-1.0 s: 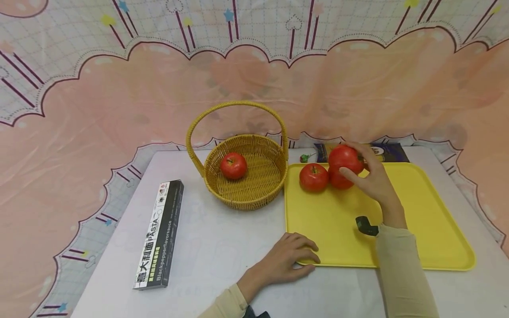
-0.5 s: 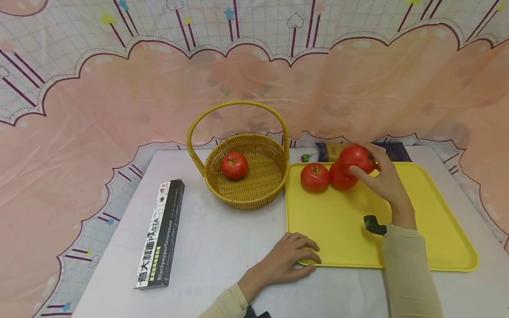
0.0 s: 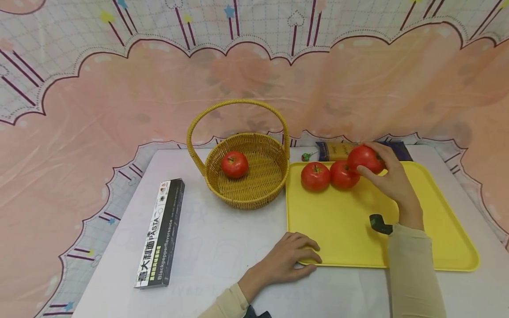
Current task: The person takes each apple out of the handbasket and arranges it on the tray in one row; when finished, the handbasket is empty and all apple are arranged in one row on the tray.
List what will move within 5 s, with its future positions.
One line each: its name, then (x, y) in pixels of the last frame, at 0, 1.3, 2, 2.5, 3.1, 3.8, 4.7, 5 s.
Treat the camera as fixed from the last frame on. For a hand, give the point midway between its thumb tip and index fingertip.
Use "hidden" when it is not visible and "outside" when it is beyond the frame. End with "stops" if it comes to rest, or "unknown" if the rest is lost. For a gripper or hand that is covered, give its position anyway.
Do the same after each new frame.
red apple: (365, 162) (374, 166) (374, 171) stops
right hand: (355, 157) (361, 160) (360, 164) (359, 166) (361, 162) (363, 154) (326, 158) (311, 159)

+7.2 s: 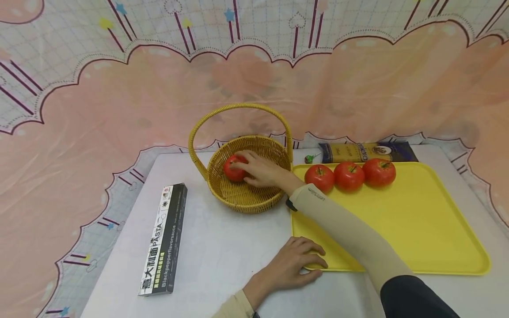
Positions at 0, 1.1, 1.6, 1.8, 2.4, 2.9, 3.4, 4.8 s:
red apple: (236, 169) (237, 170) (239, 172) (240, 172) (244, 172) (251, 171) (261, 170) (316, 163)
right hand: (232, 173) (224, 178) (226, 180) (227, 178) (231, 177) (238, 174) (247, 174) (306, 165)

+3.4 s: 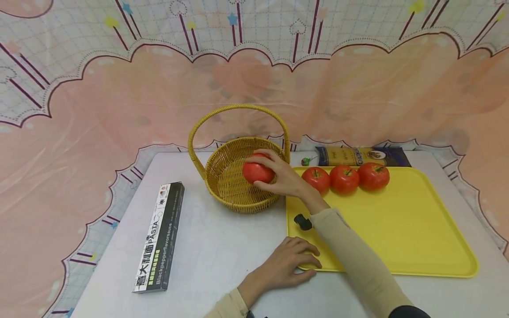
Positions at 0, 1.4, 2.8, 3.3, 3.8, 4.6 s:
red apple: (258, 170) (312, 165) (358, 157) (371, 157) (380, 159) (392, 158)
right hand: (245, 173) (302, 166) (348, 152) (362, 151) (368, 151) (388, 150)

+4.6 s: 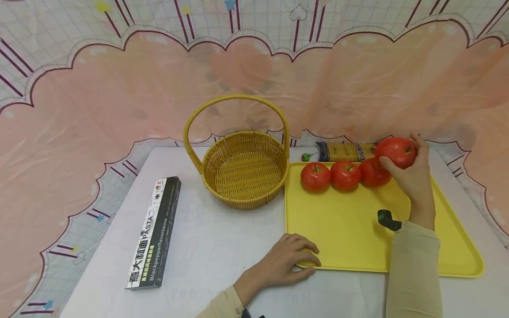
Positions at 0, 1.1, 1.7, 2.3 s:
red apple: (395, 154) (412, 162) (409, 171) (408, 172)
right hand: (391, 145) (403, 154) (401, 163) (400, 164)

